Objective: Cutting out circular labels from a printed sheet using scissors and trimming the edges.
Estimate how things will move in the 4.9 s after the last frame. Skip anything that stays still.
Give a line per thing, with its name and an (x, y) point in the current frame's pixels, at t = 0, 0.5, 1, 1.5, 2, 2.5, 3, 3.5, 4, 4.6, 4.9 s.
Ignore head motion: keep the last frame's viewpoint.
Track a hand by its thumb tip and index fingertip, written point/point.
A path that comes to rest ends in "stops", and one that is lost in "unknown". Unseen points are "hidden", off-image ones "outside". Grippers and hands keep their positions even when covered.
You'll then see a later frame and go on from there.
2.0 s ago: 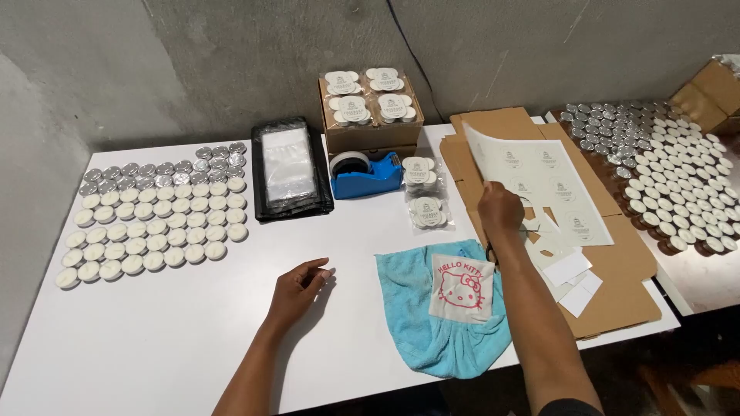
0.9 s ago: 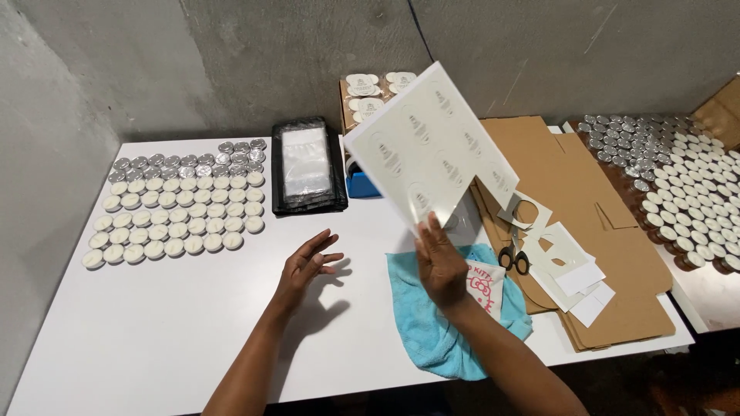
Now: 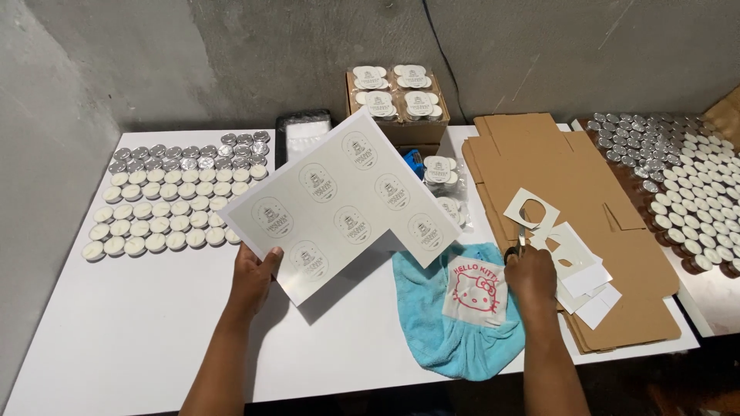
printed label sheet: (335, 206) (323, 198) (334, 190) (357, 237) (343, 251) (339, 277) (315, 252) (335, 260) (342, 266) stops
black-handled scissors: (520, 245) (517, 230) (475, 192) (466, 184) (465, 180) (454, 191) (403, 246) (395, 242) (395, 236) stops
left hand: (279, 249)/(269, 229) (273, 257)/(262, 235) (289, 265)/(282, 243) (205, 270)/(267, 255) (292, 260)/(296, 233) (291, 250)/(288, 232) (258, 237)/(252, 221) (283, 241)/(280, 227) (289, 242)/(288, 229) stops
right hand: (516, 255)/(521, 266) (513, 251)/(525, 237) (455, 201)/(465, 195) (441, 203)/(457, 180) (444, 206)/(453, 177) (435, 216)/(446, 191) (406, 277)/(402, 256) (395, 269)/(389, 249) (398, 260)/(391, 241) stops

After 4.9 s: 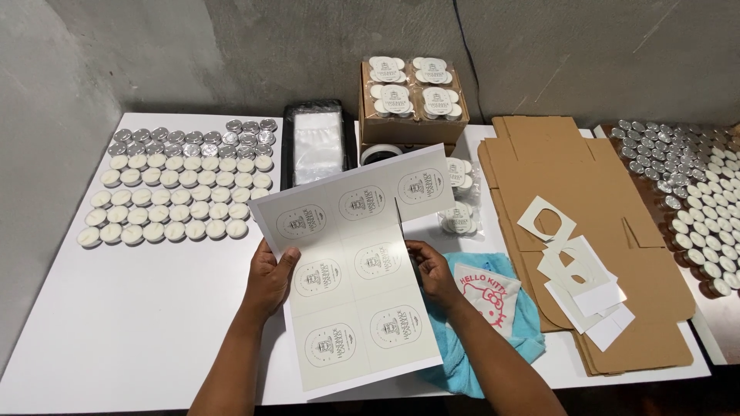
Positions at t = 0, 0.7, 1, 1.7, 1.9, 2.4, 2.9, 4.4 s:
printed label sheet: (348, 270) (346, 269) (346, 268) (354, 277) (353, 275) (354, 279) (355, 278) (360, 285)
left hand: (294, 245)/(294, 230) (294, 244)/(293, 229) (294, 244)/(294, 229) (303, 247)/(304, 232) (300, 249)/(301, 233) (303, 251)/(304, 235) (304, 251)/(306, 236) (312, 257)/(313, 241)
right hand: (406, 263)/(398, 242) (405, 259)/(400, 241) (402, 259)/(398, 241) (411, 256)/(404, 238) (410, 256)/(404, 238) (409, 256)/(405, 238) (409, 256)/(406, 238) (411, 253)/(414, 240)

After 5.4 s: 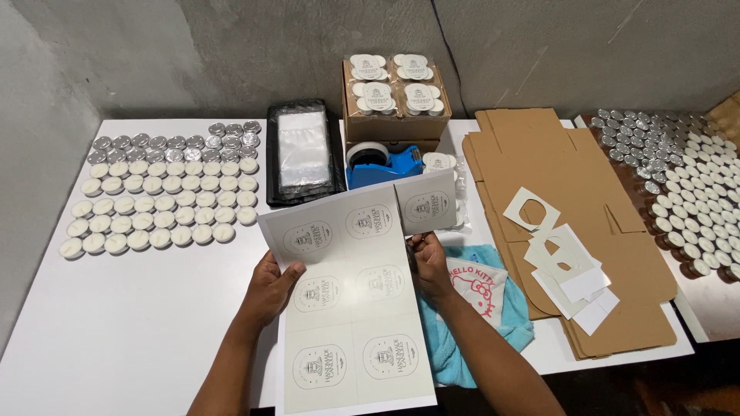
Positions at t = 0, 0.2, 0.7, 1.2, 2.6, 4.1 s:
right hand: (404, 249)/(416, 241) (401, 248)/(419, 242) (400, 247)/(421, 244) (404, 246)/(425, 244) (401, 248)/(415, 246) (400, 244)/(399, 227)

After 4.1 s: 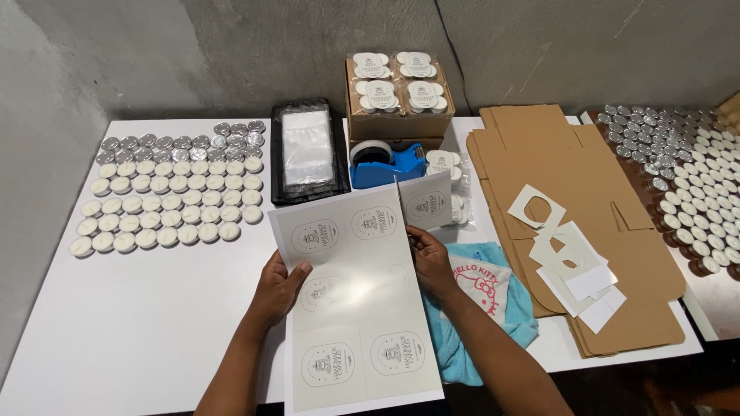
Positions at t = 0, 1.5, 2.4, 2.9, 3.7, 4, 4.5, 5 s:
printed label sheet: (354, 289) (326, 297) (345, 270) (423, 175) (536, 144) (547, 144) (542, 156) (539, 160)
black-handled scissors: (407, 226) (493, 234) stops
left hand: (308, 260)/(310, 244) (284, 256)/(286, 242) (271, 252)/(285, 241) stops
right hand: (403, 241)/(403, 224) (425, 236)/(413, 235) (403, 244)/(401, 243) (476, 201)/(480, 206) (566, 189)/(567, 194) (575, 186)/(574, 190) stops

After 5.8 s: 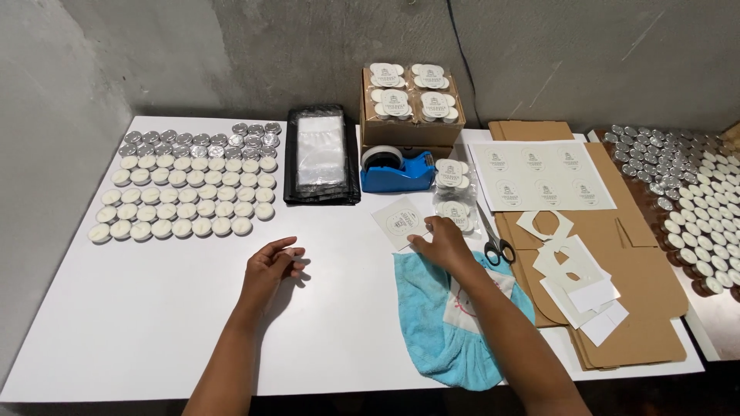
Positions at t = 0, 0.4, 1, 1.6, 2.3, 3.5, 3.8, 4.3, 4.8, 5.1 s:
black-handled scissors: (495, 242) (495, 242) (495, 242) (495, 242) (495, 242) (495, 242) (484, 235) (478, 238) (473, 243) (474, 232)
single square label piece: (400, 223) (401, 224) (396, 222) (403, 218) (376, 233) (357, 251) (350, 247) (339, 240) (331, 242) (329, 243)
left hand: (293, 253)/(297, 241) (290, 252)/(295, 241) (291, 253)/(295, 242) (296, 252)/(300, 240) (341, 257)/(341, 247) (337, 263)/(335, 257) (331, 257)/(329, 250) (314, 250)/(315, 241) (305, 254)/(293, 227) (306, 254)/(312, 236)
right hand: (413, 238)/(428, 221) (403, 243)/(429, 215) (414, 225)/(418, 220) (404, 242)/(408, 237) (381, 257)/(381, 265) (415, 254)/(411, 253) (488, 250)/(492, 243) (487, 259)/(497, 249) (490, 263)/(500, 251) (490, 259)/(504, 238)

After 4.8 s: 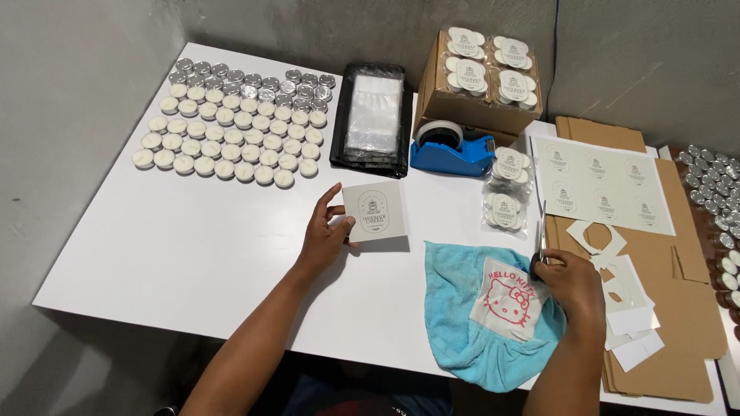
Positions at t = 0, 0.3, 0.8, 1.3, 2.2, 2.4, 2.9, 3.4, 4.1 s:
black-handled scissors: (541, 245) (550, 236) (432, 266) (421, 271) (403, 260) (407, 258) (411, 256) (418, 257) (434, 259)
single square label piece: (373, 211) (372, 213) (367, 212) (369, 209) (382, 214) (383, 213) (388, 214) (392, 212) (406, 222)
left hand: (347, 219)/(339, 189) (348, 219)/(357, 202) (356, 223)/(353, 207) (362, 222)/(354, 206) (380, 237)/(373, 219) (379, 241)/(374, 223) (383, 243)/(378, 222) (389, 246)/(381, 222) (402, 256)/(394, 228)
right hand: (534, 266)/(545, 256) (538, 262)/(557, 244) (428, 295)/(433, 274) (416, 293)/(418, 275) (396, 282)/(398, 264) (400, 280)/(401, 262) (402, 279)/(403, 262) (406, 280)/(408, 263) (419, 283)/(420, 262)

